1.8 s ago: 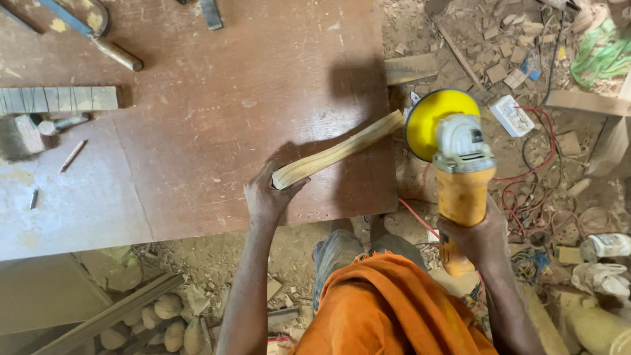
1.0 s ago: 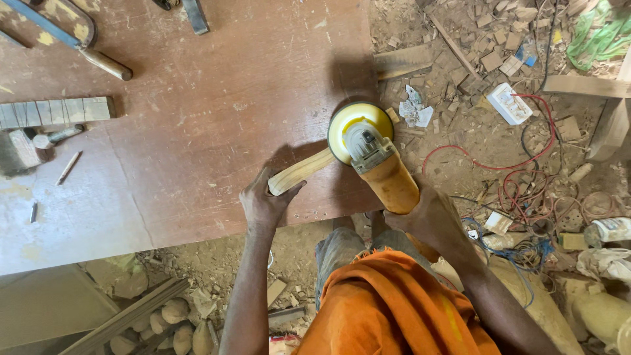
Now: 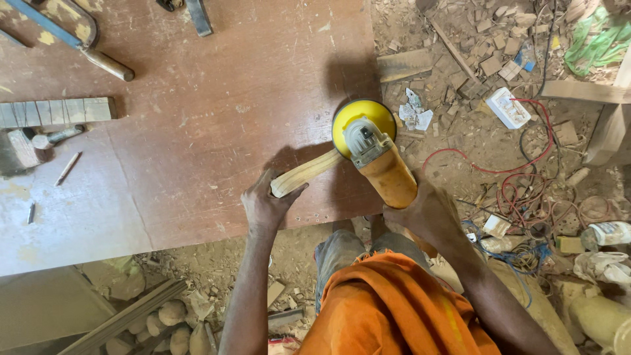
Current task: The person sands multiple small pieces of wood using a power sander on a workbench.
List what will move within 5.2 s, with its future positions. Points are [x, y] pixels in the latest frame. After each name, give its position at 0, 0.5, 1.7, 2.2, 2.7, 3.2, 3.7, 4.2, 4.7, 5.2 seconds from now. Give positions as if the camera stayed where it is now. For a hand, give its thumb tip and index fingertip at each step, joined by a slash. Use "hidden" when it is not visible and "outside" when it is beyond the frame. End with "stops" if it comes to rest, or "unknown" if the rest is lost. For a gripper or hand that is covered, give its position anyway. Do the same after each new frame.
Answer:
orange power sander with yellow disc: [382, 166] [400, 160] [437, 165] [412, 181] [445, 175] [423, 184] [470, 187] [435, 198] [433, 189] [385, 185]
curved L-shaped wood piece: [331, 158] [333, 152] [327, 155] [331, 158] [334, 161] [333, 160] [323, 152] [320, 150] [324, 144] [310, 151]
left hand: [303, 182]/[281, 173] [303, 180]/[280, 172] [298, 184]/[271, 168] [301, 185]/[280, 175] [301, 188]/[279, 170] [298, 187]/[280, 174] [286, 182]/[268, 170] [283, 181]/[263, 186] [317, 170]/[307, 134] [276, 186]/[255, 155]
right hand: [386, 212]/[405, 177] [398, 204]/[424, 174] [418, 208]/[444, 186] [400, 220]/[428, 195] [426, 217]/[447, 200] [411, 226]/[431, 203] [447, 226]/[455, 213] [420, 237]/[429, 221] [421, 230]/[429, 217] [379, 223]/[392, 202]

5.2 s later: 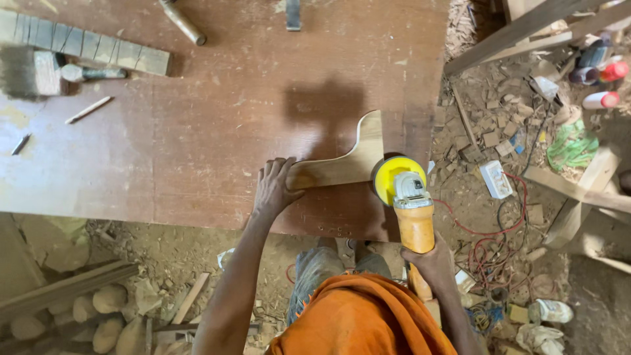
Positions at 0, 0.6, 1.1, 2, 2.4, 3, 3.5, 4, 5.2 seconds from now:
orange power sander with yellow disc: [414, 216] [483, 237] [491, 251] [492, 306] [474, 273] [425, 224] [428, 221] [429, 226] [431, 230]
curved L-shaped wood piece: [347, 168] [358, 169] [361, 181] [402, 190] [419, 199] [390, 188] stops
left hand: [303, 193]/[293, 158] [308, 202]/[305, 183] [311, 203]/[311, 187] [396, 169]/[379, 144] [387, 203]/[384, 185] [371, 195]/[368, 177] stops
right hand: [403, 251]/[416, 233] [451, 263]/[462, 252] [458, 275]/[471, 263] [459, 323]/[470, 315] [448, 300]/[466, 285] [417, 261]/[426, 246] [415, 259]/[436, 242] [418, 263]/[436, 241] [419, 269]/[437, 246]

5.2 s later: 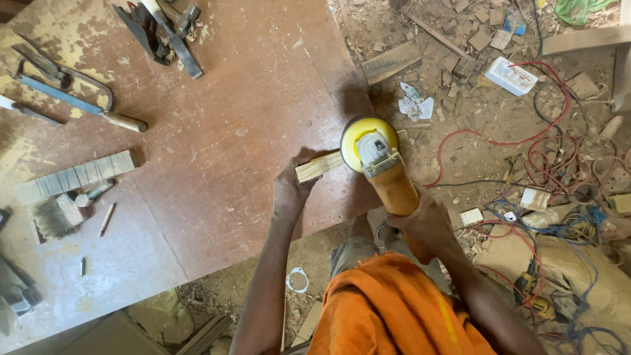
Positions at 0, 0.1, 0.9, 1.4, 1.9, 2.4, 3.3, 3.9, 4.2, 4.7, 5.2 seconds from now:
orange power sander with yellow disc: [387, 177] [380, 178] [385, 178] [389, 175] [450, 193] [448, 204] [368, 184] [399, 141] [396, 142] [373, 171] [359, 190]
curved L-shaped wood piece: [337, 160] [331, 162] [341, 158] [342, 156] [345, 147] [334, 151] [327, 157] [332, 157] [333, 156] [326, 158] [344, 145]
left hand: [321, 175]/[308, 161] [321, 176]/[308, 162] [322, 175]/[309, 162] [322, 174]/[308, 161] [318, 145]/[296, 120] [311, 182]/[310, 146] [286, 149]/[288, 143] [289, 147]/[292, 140] [289, 146]/[291, 140] [290, 146]/[290, 139] [295, 146]/[294, 139]
right hand: [389, 218]/[405, 188] [384, 221]/[398, 188] [388, 220]/[406, 188] [391, 219]/[409, 197] [437, 232]/[460, 212] [437, 243]/[460, 223] [375, 220]/[387, 198] [395, 173]/[408, 158] [395, 177]/[405, 163] [384, 207]/[390, 178] [370, 224]/[372, 195]

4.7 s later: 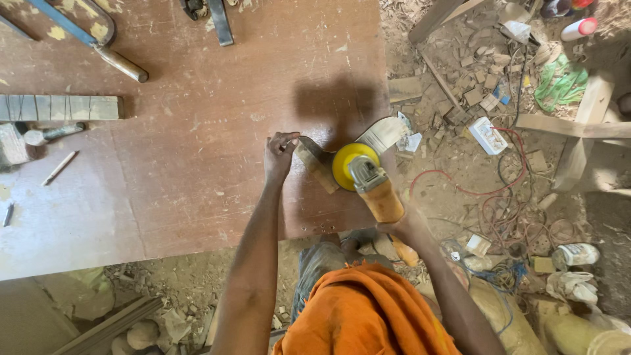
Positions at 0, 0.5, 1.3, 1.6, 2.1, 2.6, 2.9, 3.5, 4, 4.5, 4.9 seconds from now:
orange power sander with yellow disc: [376, 192] [360, 208] [411, 165] [387, 185] [351, 210] [392, 176] [420, 156] [389, 193] [353, 215] [426, 172] [384, 197]
curved L-shaped wood piece: [330, 166] [350, 158] [342, 166] [339, 168] [349, 162] [340, 168] [345, 164] [340, 166] [347, 162] [347, 167] [334, 168]
right hand: [379, 229]/[389, 203] [367, 244]/[370, 215] [403, 198]/[409, 186] [390, 219]/[401, 205] [366, 247]/[371, 221] [392, 212]/[405, 190] [415, 192]/[421, 175] [390, 232]/[394, 213] [362, 250]/[373, 220] [419, 207]/[421, 196] [389, 233]/[395, 217]

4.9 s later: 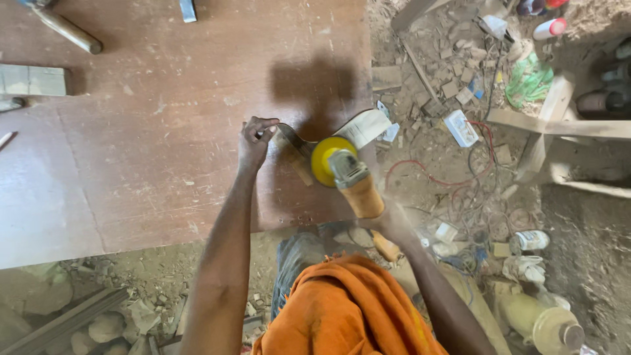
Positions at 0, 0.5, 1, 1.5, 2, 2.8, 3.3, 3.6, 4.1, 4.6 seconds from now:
orange power sander with yellow disc: [357, 189] [330, 200] [384, 173] [373, 179] [341, 206] [381, 185] [399, 153] [420, 153] [370, 170] [338, 211]
curved L-shaped wood piece: [309, 158] [332, 151] [321, 161] [318, 161] [326, 151] [324, 157] [319, 155] [323, 151] [318, 150] [318, 146]
right hand: [360, 225]/[367, 209] [340, 236]/[351, 210] [381, 208]/[395, 188] [374, 214]/[385, 194] [347, 241]/[361, 216] [381, 218]/[395, 198] [394, 189]/[406, 173] [408, 186]/[420, 175] [371, 206]/[381, 188] [351, 245]/[358, 220]

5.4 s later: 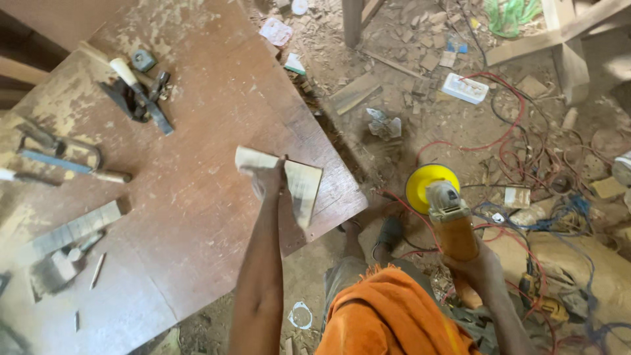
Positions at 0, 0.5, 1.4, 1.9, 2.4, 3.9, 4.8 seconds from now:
orange power sander with yellow disc: [452, 225] [398, 229] [305, 207] [272, 201] [288, 199] [303, 221] [309, 228]
curved L-shaped wood piece: [294, 176] [271, 184] [254, 179] [240, 198] [252, 188] [264, 179] [266, 183]
left hand: [291, 157]/[253, 159] [248, 206]/[209, 176] [241, 226]/[219, 205] [237, 226]/[219, 208] [237, 227]/[220, 208] [246, 227]/[227, 208] [246, 230]/[227, 211]
right hand: [443, 259]/[460, 236] [399, 261]/[409, 238] [302, 239]/[316, 221] [270, 232]/[285, 211] [283, 230]/[296, 211] [297, 252]/[313, 234] [304, 260]/[321, 241]

